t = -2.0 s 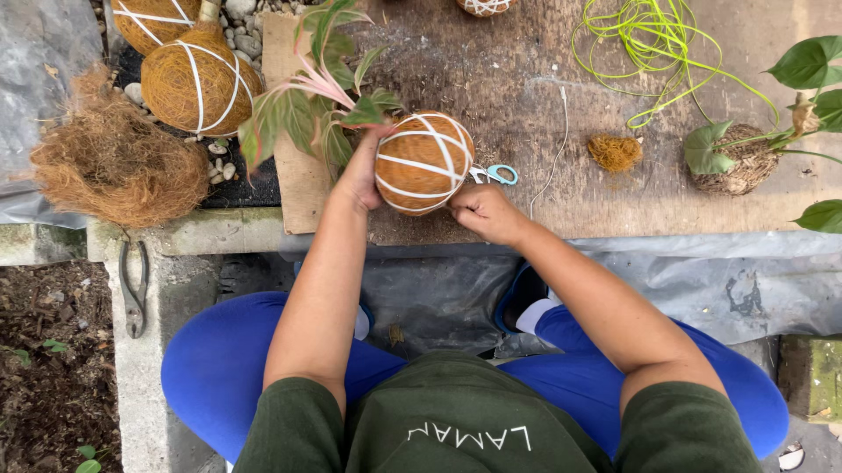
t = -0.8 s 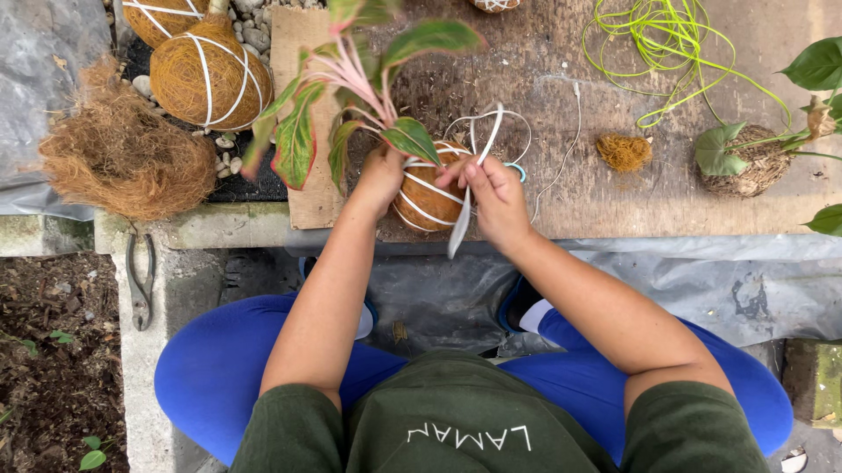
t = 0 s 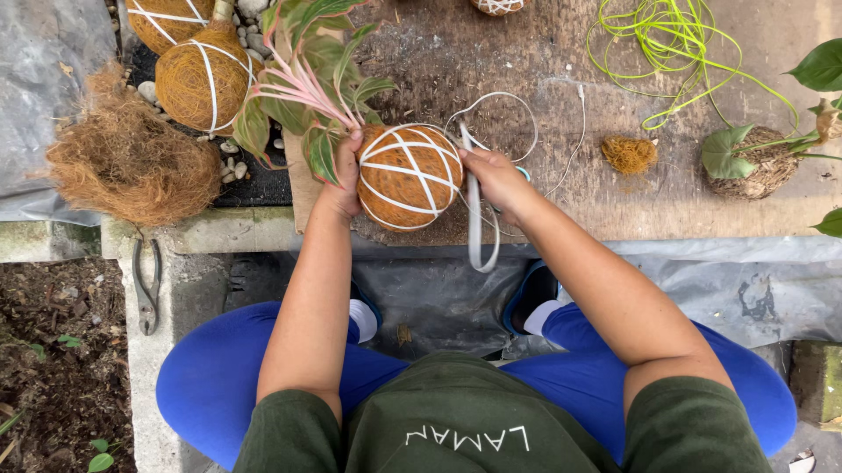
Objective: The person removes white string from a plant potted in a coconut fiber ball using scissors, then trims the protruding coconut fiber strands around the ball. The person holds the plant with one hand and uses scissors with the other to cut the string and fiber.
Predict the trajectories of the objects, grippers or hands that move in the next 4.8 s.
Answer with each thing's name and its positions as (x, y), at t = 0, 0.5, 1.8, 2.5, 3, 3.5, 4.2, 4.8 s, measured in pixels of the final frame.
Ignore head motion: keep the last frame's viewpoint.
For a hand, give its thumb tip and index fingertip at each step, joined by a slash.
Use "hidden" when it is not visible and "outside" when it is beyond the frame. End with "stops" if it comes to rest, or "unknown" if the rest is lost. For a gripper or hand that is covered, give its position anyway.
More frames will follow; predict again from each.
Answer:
pink-stemmed plant in coconut fiber ball: (409, 176) (414, 181) (420, 191) (447, 182) (433, 164) (412, 161) (416, 182) (431, 180)
white string: (474, 184) (465, 211) (461, 174) (489, 200) (491, 169) (483, 190) (485, 177) (489, 169)
left hand: (358, 130)/(383, 132) (371, 136)/(389, 141) (399, 155)/(397, 153) (456, 169)/(437, 138) (399, 133)/(409, 130) (358, 132)/(398, 128) (372, 144)/(407, 145) (427, 146)/(411, 139)
right hand: (463, 155)/(457, 170) (449, 177)/(455, 205) (435, 204)/(454, 184) (488, 169)/(472, 173) (480, 195)/(482, 167) (464, 188)/(458, 189) (477, 170)/(471, 175) (469, 183)/(469, 182)

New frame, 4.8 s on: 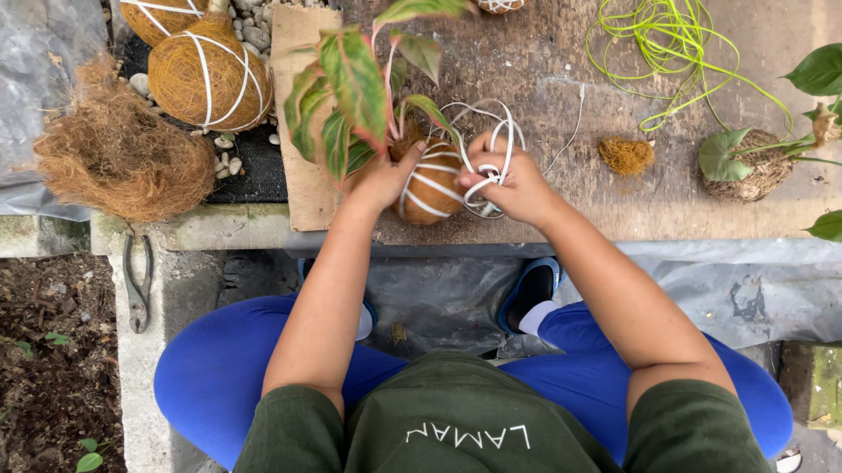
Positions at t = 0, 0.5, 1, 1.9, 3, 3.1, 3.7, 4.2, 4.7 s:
pink-stemmed plant in coconut fiber ball: (428, 179) (453, 176) (461, 175) (455, 170) (450, 157) (449, 157) (433, 152) (453, 182) (456, 195)
white string: (487, 168) (512, 168) (506, 175) (503, 167) (515, 168) (545, 133) (537, 138) (547, 120) (541, 123)
left hand: (424, 144)/(408, 137) (443, 149)/(440, 150) (458, 145)/(447, 142) (444, 130)/(454, 139) (427, 121)/(429, 126) (431, 124)/(425, 128) (386, 116)/(410, 119) (424, 158)/(418, 154) (450, 178)/(437, 144)
right hand: (466, 182)/(466, 181) (536, 122)/(519, 148) (509, 149)/(505, 148) (483, 175)/(492, 166) (533, 191)/(550, 176) (553, 153)/(578, 138) (551, 167)/(556, 128) (493, 133)/(462, 145) (468, 153)/(459, 141)

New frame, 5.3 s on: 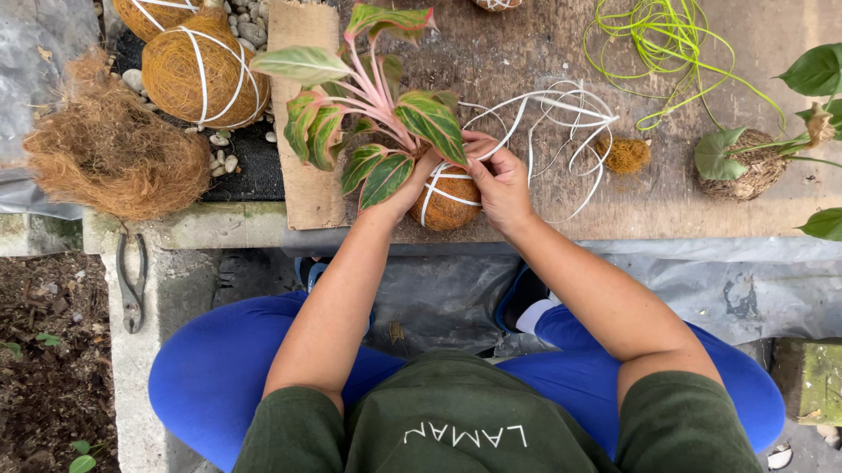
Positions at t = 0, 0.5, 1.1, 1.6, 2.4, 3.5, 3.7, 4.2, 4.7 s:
pink-stemmed plant in coconut fiber ball: (445, 189) (445, 184) (411, 137) (430, 165) (419, 157) (429, 177) (437, 176) (428, 163) (398, 154)
white string: (546, 125) (551, 123) (526, 123) (543, 125) (520, 144) (534, 134) (541, 131) (529, 133) (509, 133)
left hand: (441, 148)/(436, 145) (443, 147)/(434, 142) (356, 114)/(386, 119) (388, 131)/(415, 118) (381, 119)/(389, 123) (427, 147)/(412, 141) (429, 154)/(409, 137) (413, 137)/(386, 115) (351, 125)/(378, 124)
right hand: (465, 161)/(462, 163) (466, 165)/(468, 167) (477, 156)/(478, 163) (493, 140)/(478, 121) (458, 183)/(454, 193) (481, 150)/(465, 164) (508, 137)/(483, 152) (494, 141)/(479, 160) (535, 114)/(588, 73)

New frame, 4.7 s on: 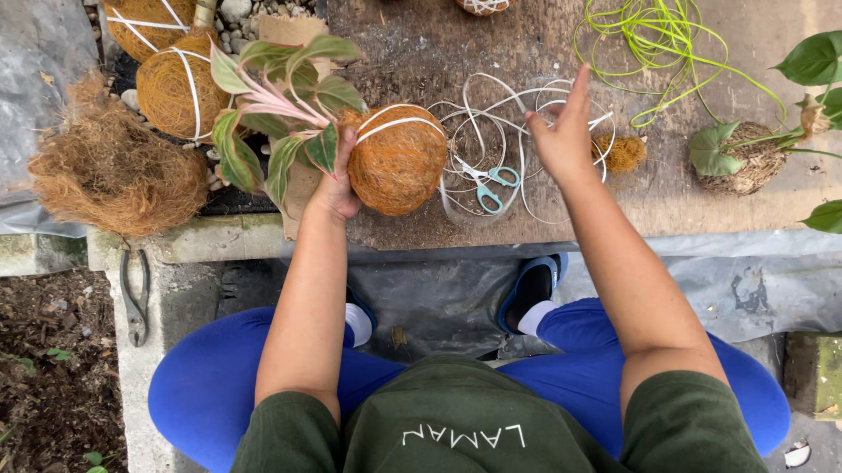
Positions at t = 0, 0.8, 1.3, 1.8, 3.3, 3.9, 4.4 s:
pink-stemmed plant in coconut fiber ball: (396, 159) (409, 169) (386, 142) (417, 169) (415, 179) (400, 170) (402, 175)
white string: (507, 134) (513, 130) (514, 144) (529, 132) (517, 137) (507, 141) (520, 135)
left hand: (348, 133)/(375, 130) (394, 146)/(378, 130) (331, 132)/(361, 123) (376, 142)/(386, 132) (398, 159)/(382, 147) (370, 144)/(373, 149) (389, 159)/(372, 149)
right hand: (531, 114)/(584, 71) (533, 109)/(521, 139) (449, 215)/(458, 203) (490, 211)/(470, 174) (455, 181)/(472, 178) (506, 151)/(509, 146) (513, 175)/(516, 130)

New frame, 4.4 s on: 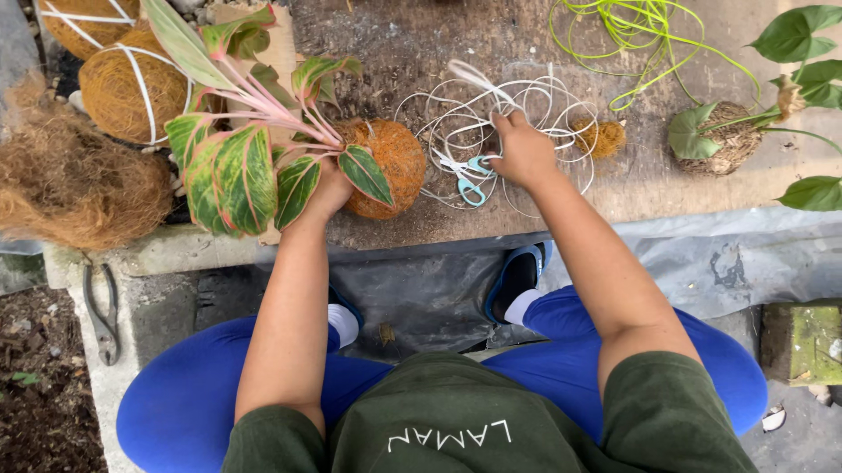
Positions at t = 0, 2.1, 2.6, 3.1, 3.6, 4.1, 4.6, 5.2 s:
pink-stemmed plant in coconut fiber ball: (382, 167) (380, 196) (376, 196) (375, 196) (385, 180) (420, 161) (469, 140) (470, 121)
white string: (500, 121) (591, 25) (628, 21) (606, 19) (610, 13) stops
light blue scissors: (466, 173) (466, 173) (466, 173) (466, 173) (472, 178) (496, 167) (527, 186) (552, 235)
left hand: (367, 152)/(349, 141) (365, 178)/(357, 158) (361, 180)/(352, 150) (360, 181)/(346, 163) (376, 166)/(356, 146) (401, 127)/(395, 118) (415, 103)/(435, 116) (407, 94)/(439, 89)
right hand: (494, 162)/(495, 116) (490, 146)/(484, 141) outside (646, 15)/(664, 8) (487, 200)/(491, 171) (494, 161)/(495, 159) (506, 163)/(514, 154) (503, 189)/(531, 150)

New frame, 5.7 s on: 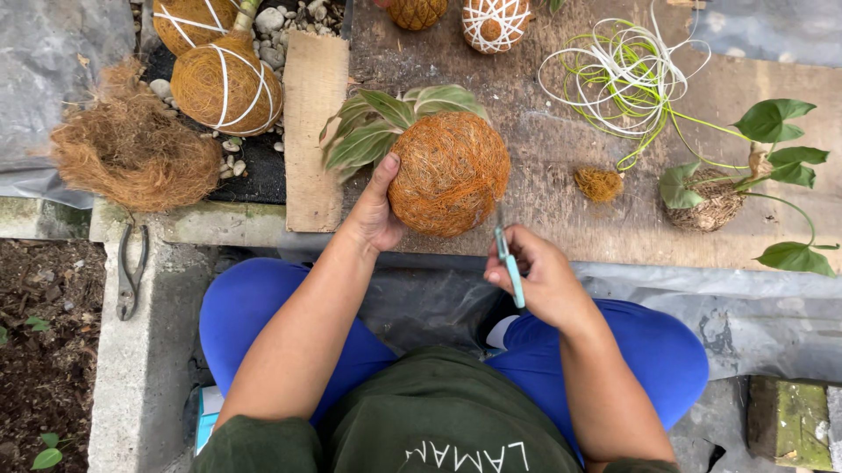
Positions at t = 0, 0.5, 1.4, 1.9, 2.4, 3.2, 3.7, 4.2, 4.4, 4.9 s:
pink-stemmed plant in coconut fiber ball: (449, 173) (453, 185) (444, 179) (440, 182) (445, 191) (445, 199) (447, 203) (439, 195) stops
light blue scissors: (507, 255) (495, 258) (487, 266) stops
left hand: (386, 160)/(422, 147) (405, 168)/(420, 151) (439, 226)/(417, 134) (435, 228)/(412, 136) (437, 234)/(418, 145) (435, 245)/(420, 155) stops
right hand: (484, 274)/(493, 254) (481, 286)/(484, 274) (472, 292)/(474, 279) (469, 288)/(471, 277) (473, 291)/(468, 273) (481, 296)/(469, 283) (485, 294)/(472, 288) (478, 296)/(472, 290) (480, 292)/(469, 288) (480, 288)/(471, 286)

